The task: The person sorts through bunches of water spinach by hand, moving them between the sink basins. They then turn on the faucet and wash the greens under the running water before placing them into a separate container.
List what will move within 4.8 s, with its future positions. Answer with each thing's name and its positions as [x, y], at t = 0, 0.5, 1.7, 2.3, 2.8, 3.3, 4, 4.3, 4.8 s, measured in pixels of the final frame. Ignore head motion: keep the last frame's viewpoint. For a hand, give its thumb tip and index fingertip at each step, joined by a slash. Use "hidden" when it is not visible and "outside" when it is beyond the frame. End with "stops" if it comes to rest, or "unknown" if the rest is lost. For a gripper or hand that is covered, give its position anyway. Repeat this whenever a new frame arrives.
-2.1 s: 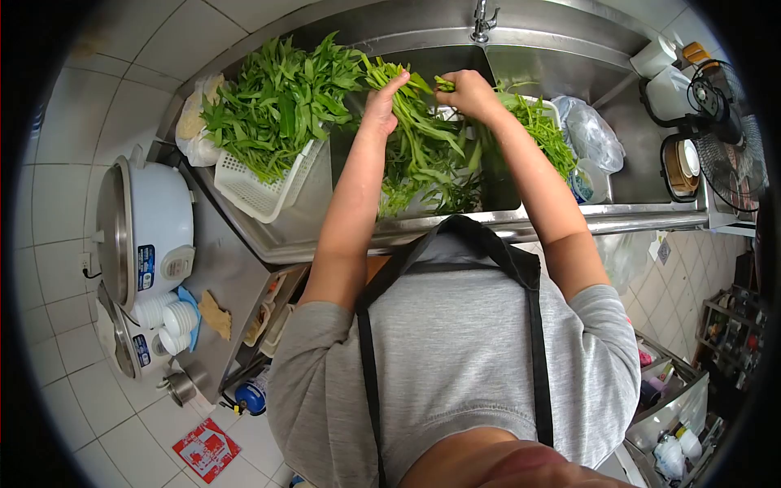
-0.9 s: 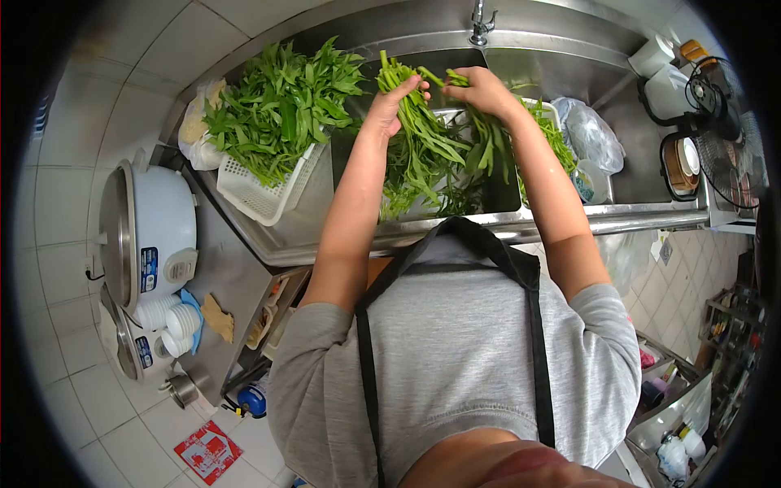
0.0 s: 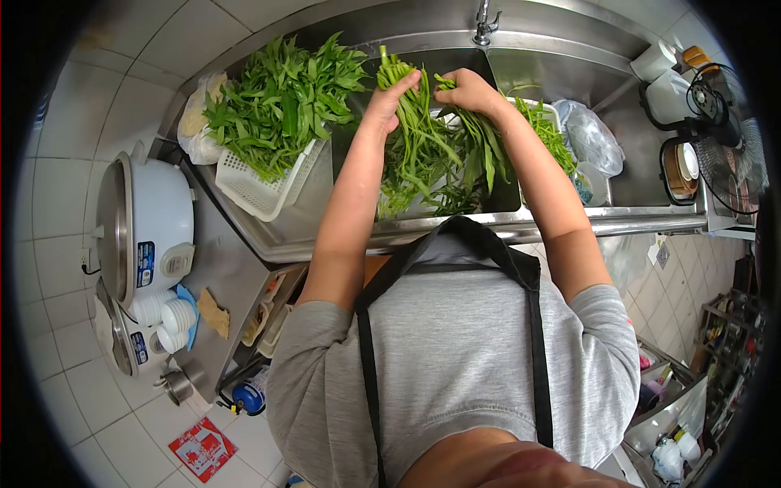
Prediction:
bunch of water spinach: [415, 117] [414, 113] [416, 117] [423, 119] [423, 140] [418, 125] [413, 120] [417, 117] [430, 119]
bunch of water spinach: [480, 134] [468, 145] [492, 124] [479, 122] [544, 105] [490, 141] [512, 129] [493, 125] [480, 130]
left hand: [416, 71]/[413, 73] [405, 69]/[405, 70] [426, 75]/[422, 75] [439, 76]/[436, 74] [432, 98]/[443, 104] [421, 79]/[430, 81] [426, 82]/[421, 75] [432, 82]/[426, 76] [439, 81]/[433, 77]
right hand: [437, 93]/[437, 89] [426, 102]/[430, 96] [458, 91]/[457, 85] [454, 76]/[450, 77] [519, 52]/[518, 51] [452, 105]/[453, 104] [470, 96]/[469, 87] [449, 95]/[448, 86] [466, 82]/[461, 85]

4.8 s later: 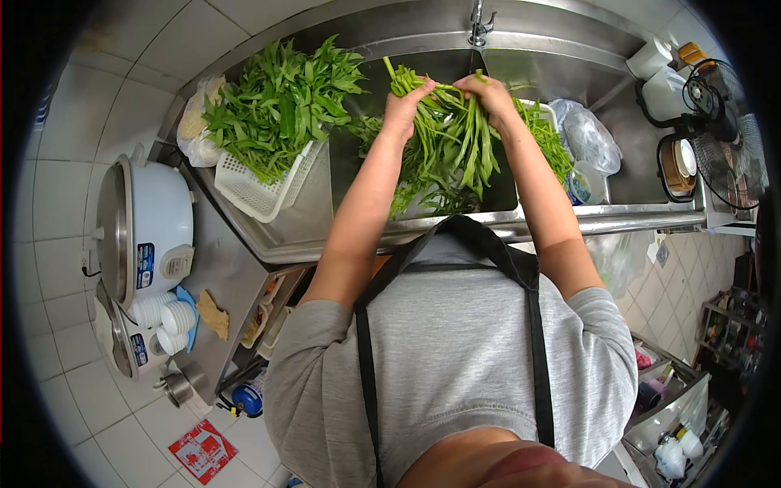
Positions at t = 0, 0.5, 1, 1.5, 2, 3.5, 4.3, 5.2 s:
bunch of water spinach: [425, 120] [435, 128] [408, 130] [410, 120] [395, 128] [421, 153] [418, 125] [415, 128]
bunch of water spinach: [475, 129] [513, 136] [511, 146] [473, 146] [508, 122] [537, 125] [471, 127] [470, 127]
left hand: [433, 81]/[428, 77] [445, 93]/[442, 90] [391, 84]/[395, 80] [404, 68]/[408, 73] [413, 82]/[412, 86] [441, 111]/[442, 117] [417, 73]/[428, 80] [415, 82]/[413, 80]
right hand: [461, 82]/[455, 85] [467, 100]/[477, 87] [477, 118]/[478, 105] [433, 109]/[435, 102] [471, 70]/[476, 65] [524, 59]/[528, 63] [430, 81]/[436, 77] [444, 81]/[444, 80]

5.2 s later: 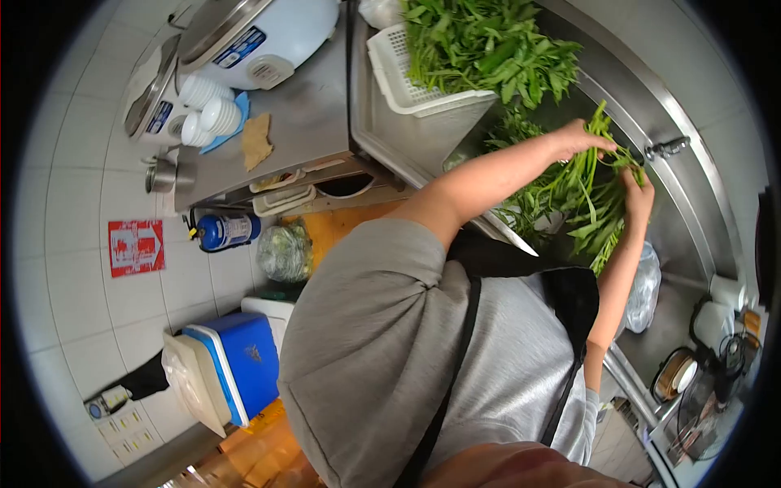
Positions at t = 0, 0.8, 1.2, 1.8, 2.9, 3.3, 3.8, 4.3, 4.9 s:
bunch of water spinach: [578, 171] [560, 155] [582, 169] [579, 159] [585, 144] [569, 156] [573, 158] [582, 157] [592, 158]
bunch of water spinach: [608, 210] [659, 233] [606, 231] [634, 223] [587, 210] [616, 221] [597, 217] [622, 211] [628, 221]
left hand: [613, 146]/[609, 142] [589, 129]/[587, 129] [620, 154]/[614, 152] [612, 139]/[607, 140] [608, 111]/[600, 113] [605, 124]/[589, 108] [609, 123]/[585, 114] [604, 127]/[600, 126] [613, 139]/[612, 136]
right hand: [625, 165]/[623, 163] [703, 242]/[700, 236] [603, 180]/[610, 178] [669, 201]/[665, 196] [588, 161]/[595, 160] [620, 174]/[631, 163] [594, 167]/[600, 163] [654, 184]/[650, 179] [624, 175]/[629, 167]

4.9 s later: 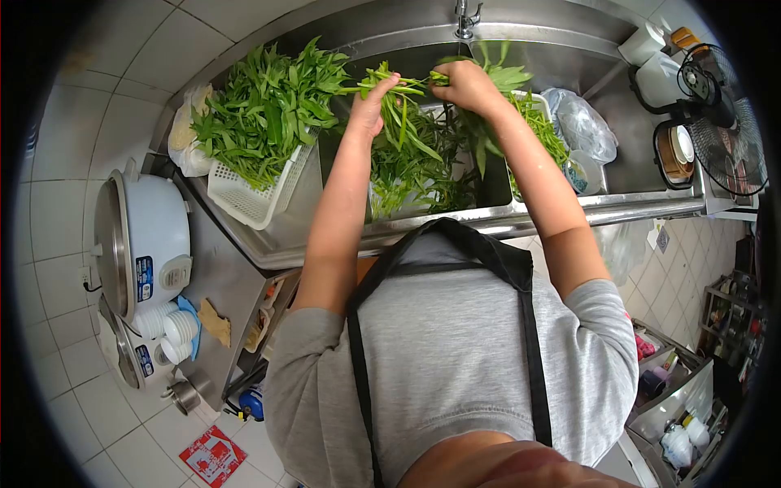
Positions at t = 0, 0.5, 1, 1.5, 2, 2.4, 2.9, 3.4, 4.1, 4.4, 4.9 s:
bunch of water spinach: [481, 112] [467, 116] [513, 86] [474, 117] [468, 149] [481, 128] [468, 123] [467, 120] [509, 91] [509, 119] [476, 131]
left hand: [395, 75]/[395, 72] [407, 74]/[407, 72] [382, 80]/[379, 77] [410, 80]/[412, 77] [386, 70]/[395, 63] [390, 72]/[391, 71] [393, 72]/[395, 70] [415, 68]/[412, 72] [416, 84]/[413, 90] [412, 83]/[415, 89] [386, 66]/[395, 69]
right hand: [435, 87]/[433, 75] [427, 77]/[431, 70] [539, 41]/[533, 40] [446, 80]/[450, 67] [427, 118]/[433, 101] [443, 90]/[449, 78] [434, 81]/[435, 77] [430, 82]/[429, 81] [510, 41]/[507, 42] [491, 74]/[484, 67] [444, 97]/[441, 89]

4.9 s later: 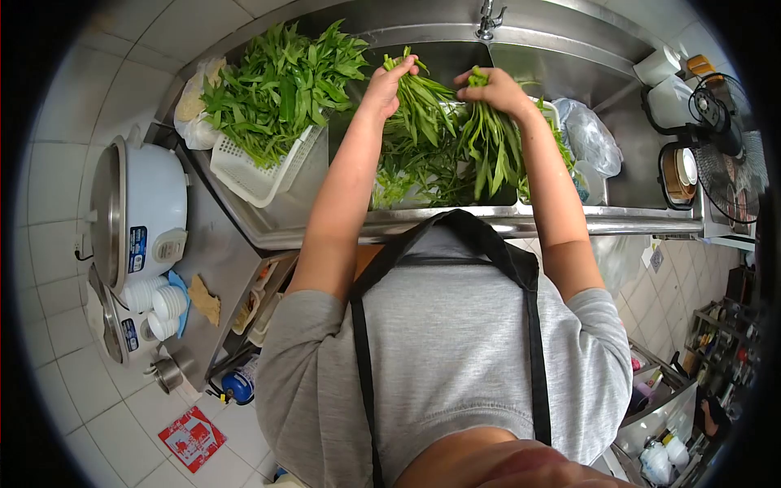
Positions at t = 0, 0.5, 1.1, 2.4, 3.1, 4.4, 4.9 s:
bunch of water spinach: [491, 129] [489, 114] [456, 127] [500, 101] [501, 113] [471, 109] [471, 127]
left hand: [410, 55]/[417, 59] [420, 55]/[425, 57] [425, 63]/[428, 62] [438, 91]/[425, 80] [400, 45]/[411, 52] [424, 55]/[426, 69] [382, 51]/[401, 62]
right hand: [463, 92]/[460, 84] [450, 80]/[448, 76] [427, 90]/[427, 86] [484, 56]/[483, 56] [473, 73]/[471, 72] [465, 61]/[462, 62] [433, 96]/[435, 85]

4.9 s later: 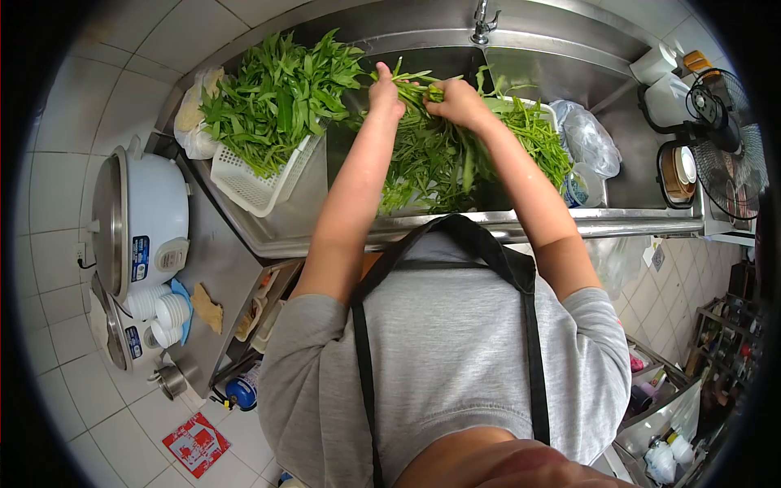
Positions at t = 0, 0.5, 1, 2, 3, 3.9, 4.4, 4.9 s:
bunch of water spinach: [409, 90] [408, 88] [420, 82] [414, 74] [414, 71] [405, 71] [399, 68] [406, 72]
bunch of water spinach: [466, 134] [480, 98] [458, 130] [478, 103] [497, 113] [481, 99] [476, 86] [445, 131]
left hand: [377, 59]/[396, 70] [389, 62]/[401, 72] [410, 69]/[413, 70] [383, 67]/[399, 64] [383, 56]/[409, 54] [412, 51]/[399, 61] [416, 62]/[395, 71] [414, 57]/[403, 65]
right hand: [428, 104]/[430, 93] [423, 101]/[426, 91] [431, 83]/[437, 75] [420, 97]/[422, 87] [456, 85]/[458, 69] [421, 96]/[429, 87] [421, 98]/[428, 89] [429, 83]/[432, 79]

